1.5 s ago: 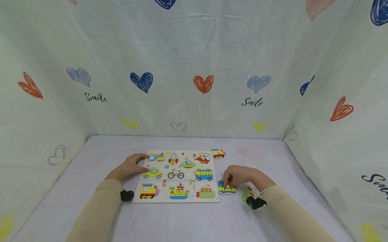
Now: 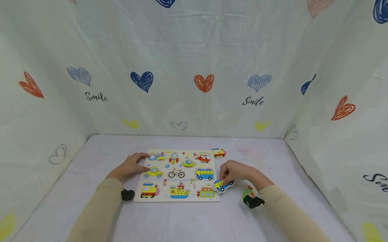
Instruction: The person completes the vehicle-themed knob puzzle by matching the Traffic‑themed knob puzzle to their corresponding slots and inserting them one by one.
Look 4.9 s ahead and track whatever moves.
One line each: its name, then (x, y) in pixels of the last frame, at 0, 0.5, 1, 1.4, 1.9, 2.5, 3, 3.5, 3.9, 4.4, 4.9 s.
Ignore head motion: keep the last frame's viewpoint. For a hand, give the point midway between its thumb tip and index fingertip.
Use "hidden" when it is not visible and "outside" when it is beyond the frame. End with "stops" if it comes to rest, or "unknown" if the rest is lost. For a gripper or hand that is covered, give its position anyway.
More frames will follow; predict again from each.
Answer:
blue bus puzzle piece: (223, 185) (217, 180) (209, 175) (205, 172) (206, 172) (205, 173) stops
right hand: (220, 185) (213, 181) (206, 176) (202, 173) (202, 174) (202, 176) (201, 176) (201, 178) (201, 178) (200, 178) (204, 175)

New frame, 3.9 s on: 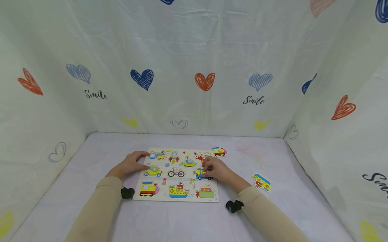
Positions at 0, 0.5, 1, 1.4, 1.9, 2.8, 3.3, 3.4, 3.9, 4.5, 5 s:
right hand: (201, 177) (200, 177) (204, 174) (212, 164) (217, 154) (219, 152) (219, 152) (219, 152) (220, 153) (221, 157) (221, 157)

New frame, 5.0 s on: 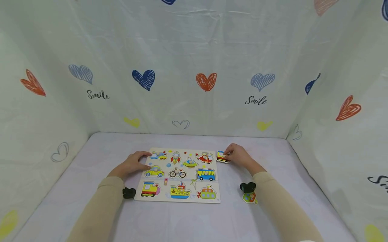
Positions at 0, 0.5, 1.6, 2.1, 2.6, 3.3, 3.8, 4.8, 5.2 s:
red and yellow train puzzle piece: (223, 157) (213, 160) (182, 175) (168, 182) (157, 186) (151, 187) stops
right hand: (223, 157) (211, 162) (179, 178) (166, 185) (154, 188) (147, 190) stops

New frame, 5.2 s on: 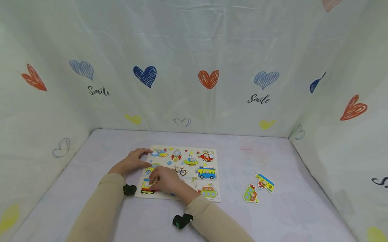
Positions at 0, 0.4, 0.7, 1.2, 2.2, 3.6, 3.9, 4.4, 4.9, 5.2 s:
right hand: (145, 189) (147, 186) (154, 181) (171, 180) (211, 177) (259, 182) stops

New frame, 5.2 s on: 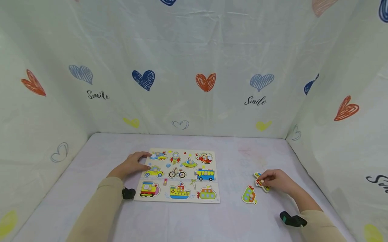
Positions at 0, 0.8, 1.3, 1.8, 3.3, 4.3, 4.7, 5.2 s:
yellow and blue ship puzzle piece: (262, 182) (252, 179) (240, 178) (226, 184) (190, 190) (179, 190) stops
right hand: (260, 185) (250, 181) (238, 182) (223, 184) (186, 191) (174, 192) stops

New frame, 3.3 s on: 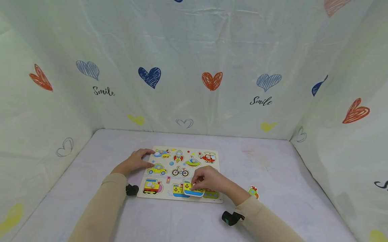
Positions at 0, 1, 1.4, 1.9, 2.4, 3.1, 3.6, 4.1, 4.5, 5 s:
yellow and blue ship puzzle piece: (194, 189) (183, 189) stops
right hand: (189, 190) (178, 190) (178, 190) (179, 190) (178, 190) (179, 193) (179, 193) (179, 193) (183, 190) (203, 189)

